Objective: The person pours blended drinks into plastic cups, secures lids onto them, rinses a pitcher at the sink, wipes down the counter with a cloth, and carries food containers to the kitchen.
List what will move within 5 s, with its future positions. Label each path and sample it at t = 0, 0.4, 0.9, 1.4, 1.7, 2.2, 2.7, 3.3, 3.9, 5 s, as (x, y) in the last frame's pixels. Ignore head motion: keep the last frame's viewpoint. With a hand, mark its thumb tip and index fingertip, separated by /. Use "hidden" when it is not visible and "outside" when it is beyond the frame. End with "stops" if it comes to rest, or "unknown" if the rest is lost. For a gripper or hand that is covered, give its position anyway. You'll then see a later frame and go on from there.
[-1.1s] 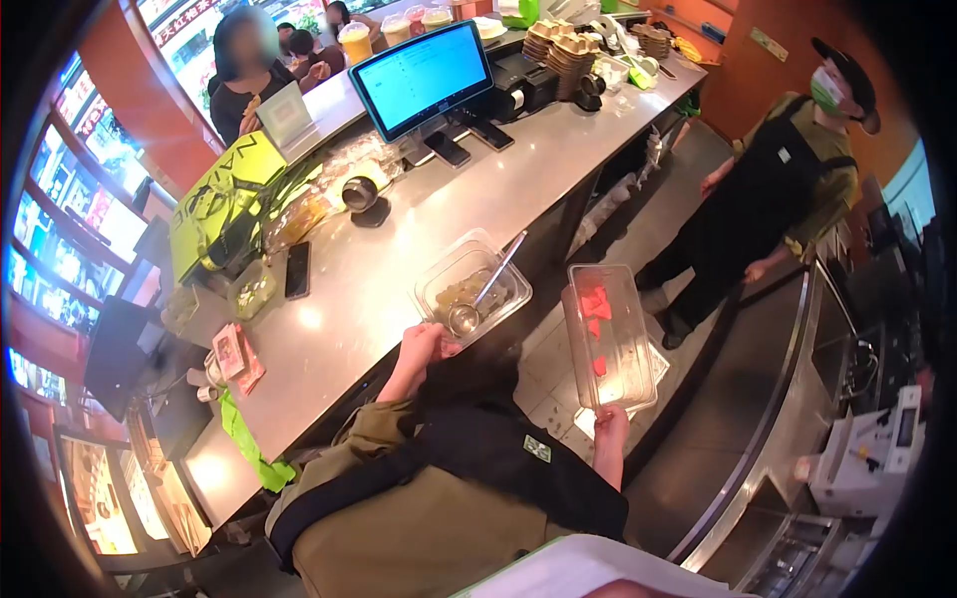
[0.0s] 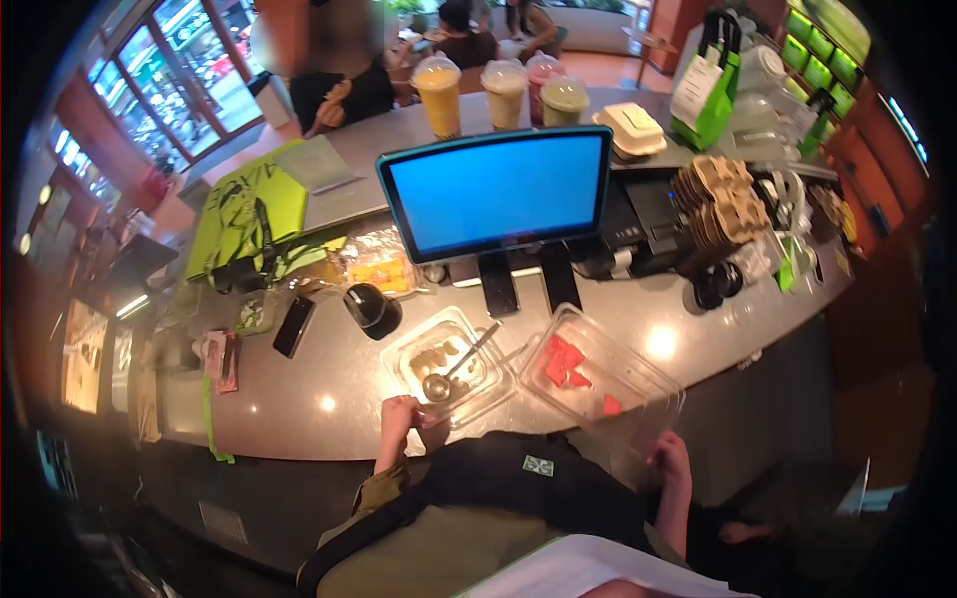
square clear container with green fruit and ladle: (446, 366) (494, 344) (562, 355) (734, 381) (811, 375) (851, 367) (886, 378) (893, 409) hidden hidden
long clear container with watermelon pieces: (601, 381) (639, 404) (704, 443) (777, 447) (820, 431) (829, 441) (866, 427) (882, 460) (859, 532) hidden
left hand: (416, 402)/(420, 409) (472, 380)/(472, 389) (521, 378)/(521, 384) (709, 393)/(709, 399) (796, 389)/(793, 391) (842, 367)/(842, 368) (881, 375)/(880, 375) (891, 405)/(890, 404) unknown
right hand: (656, 446)/(662, 445) (674, 474)/(681, 476) (679, 501)/(679, 502) (745, 490)/(745, 491) (796, 472)/(797, 478) (818, 463)/(819, 468) (857, 437)/(857, 440) (877, 458)/(875, 461) (861, 522)/(861, 523) unknown

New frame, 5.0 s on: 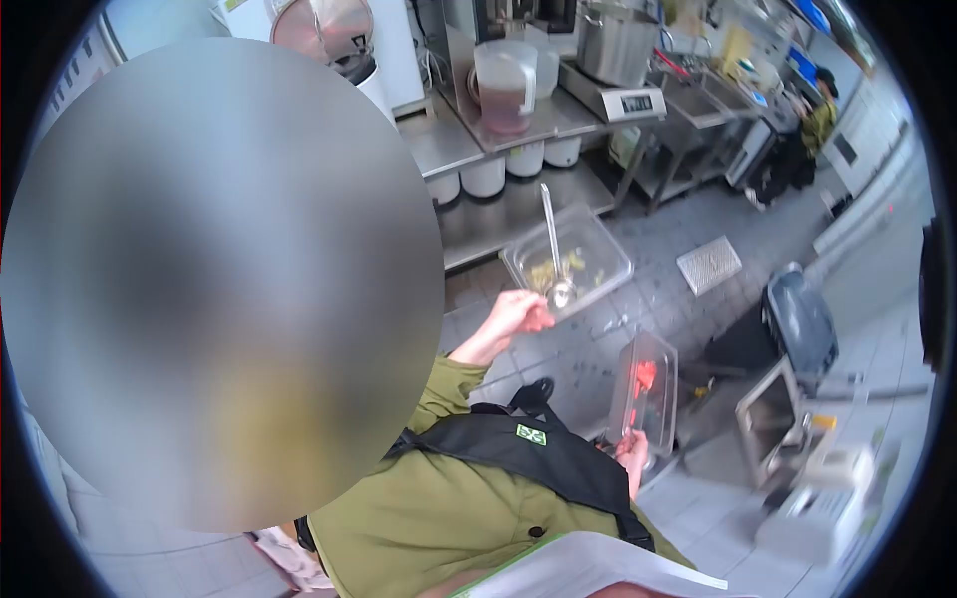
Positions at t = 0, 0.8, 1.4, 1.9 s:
square clear container with green fruit and ladle: (567, 262) (732, 137) (765, 104) (762, 97)
long clear container with watermelon pieces: (644, 392) (769, 228) (800, 166) (785, 117)
left hand: (541, 299)/(542, 306) (721, 144)/(721, 148) (761, 109)/(760, 112) (761, 103)/(761, 105)
right hand: (635, 428)/(635, 430) (760, 249)/(762, 251) (796, 177)/(797, 179) (784, 127)/(785, 129)

